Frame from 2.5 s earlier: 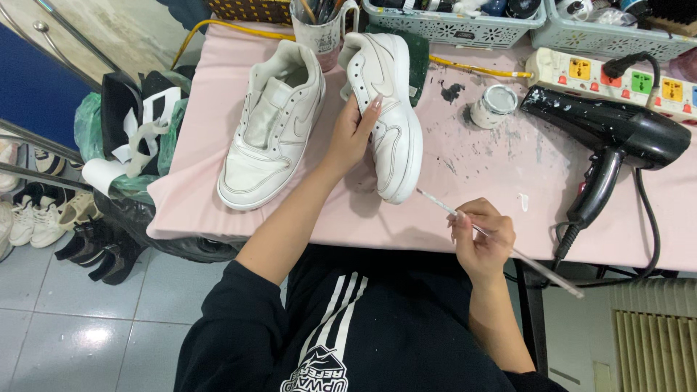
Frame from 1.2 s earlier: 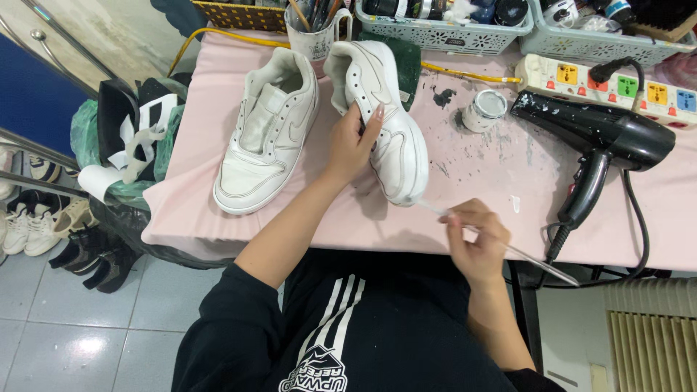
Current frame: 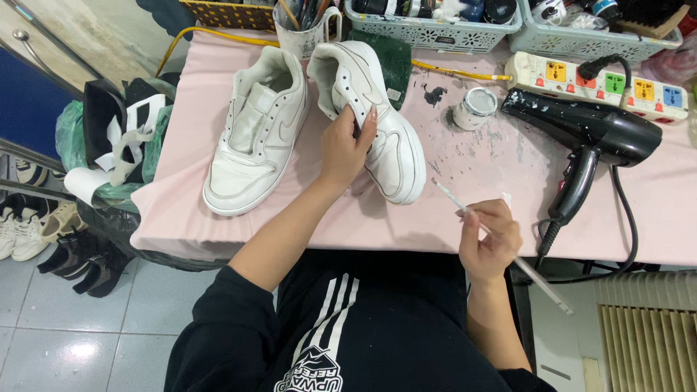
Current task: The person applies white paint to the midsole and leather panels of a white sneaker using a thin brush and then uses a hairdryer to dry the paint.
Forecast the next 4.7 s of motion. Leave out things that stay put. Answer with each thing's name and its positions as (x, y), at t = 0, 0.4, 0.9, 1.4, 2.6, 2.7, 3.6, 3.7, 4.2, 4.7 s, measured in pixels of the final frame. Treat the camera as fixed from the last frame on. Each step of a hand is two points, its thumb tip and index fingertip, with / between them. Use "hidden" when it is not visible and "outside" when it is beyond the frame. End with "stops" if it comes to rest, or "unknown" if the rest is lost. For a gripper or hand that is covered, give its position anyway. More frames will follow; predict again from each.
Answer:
white sneaker: (376, 120) (376, 120) (375, 120) (374, 120) (392, 117) stops
thin clear-handled paintbrush: (502, 246) (469, 273) (474, 268) (476, 259) (515, 82) (519, 87) (535, 208) (509, 205) (506, 220) (511, 235)
left hand: (376, 115)/(365, 123) (378, 115)/(368, 123) (377, 115)/(367, 120) (377, 116)/(369, 118) (410, 106)/(394, 109) (409, 107)/(393, 111) (403, 107)/(386, 113) stops
right hand: (468, 210)/(479, 216) (430, 233)/(447, 241) (433, 226)/(441, 232) (433, 225)/(443, 230) (489, 95)/(504, 94) (496, 88)/(508, 94) (471, 181)/(486, 184) (468, 183)/(482, 184) (467, 191)/(480, 195) (465, 207)/(476, 210)

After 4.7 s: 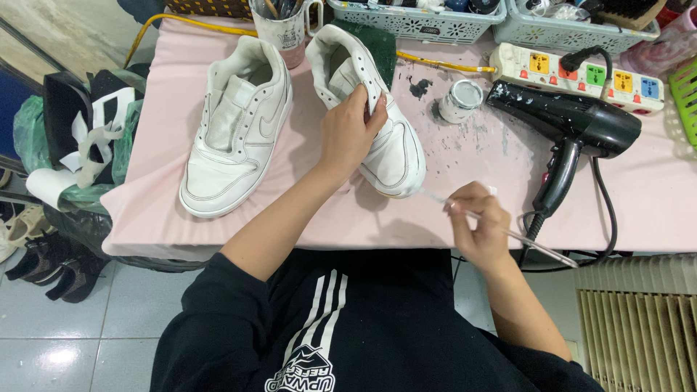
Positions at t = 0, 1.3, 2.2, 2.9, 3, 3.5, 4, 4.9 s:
thin clear-handled paintbrush: (497, 228) (482, 242) (470, 251) (489, 233) (498, 232) (471, 234) (499, 205) (477, 217)
left hand: (385, 100)/(368, 105) (379, 98)/(365, 104) (371, 101)/(364, 100) (370, 101)/(363, 100) (370, 101)/(362, 99) (369, 104)/(362, 101) (371, 111)/(361, 109) (369, 114)/(359, 112)
right hand: (451, 201)/(462, 204) (451, 211)/(459, 214) (435, 222)/(447, 229) (445, 202)/(457, 205) (442, 204)/(454, 207) (432, 217)/(443, 217) (440, 200)/(450, 200) (416, 215)/(424, 213)

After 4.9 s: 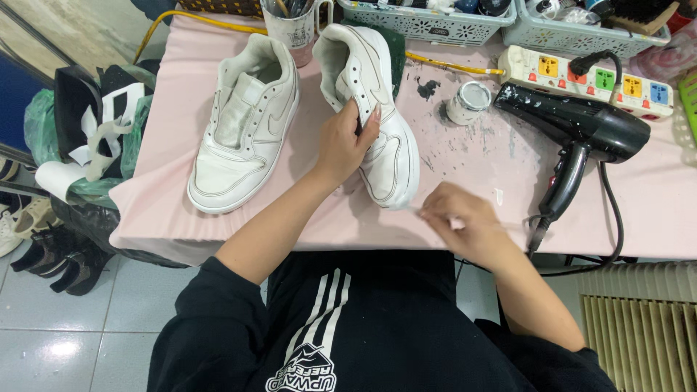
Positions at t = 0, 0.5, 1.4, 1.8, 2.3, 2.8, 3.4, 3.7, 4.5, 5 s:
thin clear-handled paintbrush: (485, 222) (506, 177) (509, 159) (515, 156) (535, 174) (506, 224) (500, 245) (488, 252) (502, 258) (462, 263)
left hand: (379, 115)/(369, 112) (379, 117)/(370, 114) (380, 117)/(373, 113) (380, 118)/(373, 112) (378, 118)/(373, 115) (377, 120)/(372, 110) (390, 105)/(377, 111) (396, 104)/(380, 109) stops
right hand: (424, 218)/(432, 216) (453, 174)/(463, 174) (454, 160)/(466, 162) (460, 153)/(472, 155) (493, 157)/(505, 163) (456, 216)/(467, 216) (453, 222)/(466, 227) (441, 217)/(453, 221) (454, 219)/(467, 224) (430, 231)/(444, 236)

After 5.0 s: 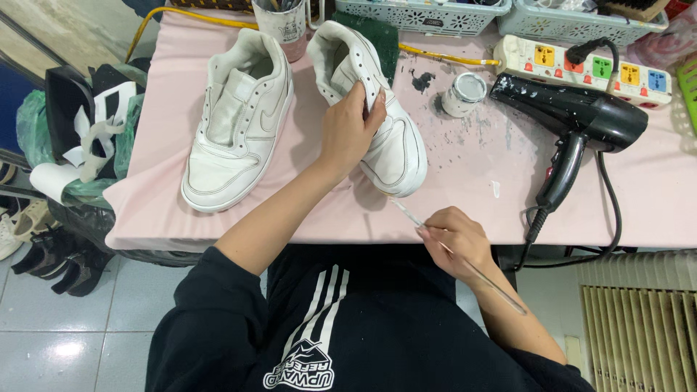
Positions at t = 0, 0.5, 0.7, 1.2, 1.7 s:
thin clear-handled paintbrush: (458, 256) (473, 233) (491, 223) (494, 196) (475, 177)
left hand: (383, 96)/(374, 97) (375, 99)/(368, 97) (373, 102)/(367, 99) (372, 112)/(369, 104) (357, 110)/(359, 90)
right hand: (425, 225)/(440, 229) (428, 217)/(441, 216) (441, 206)/(455, 205) (440, 181)/(457, 178) (420, 154)/(438, 154)

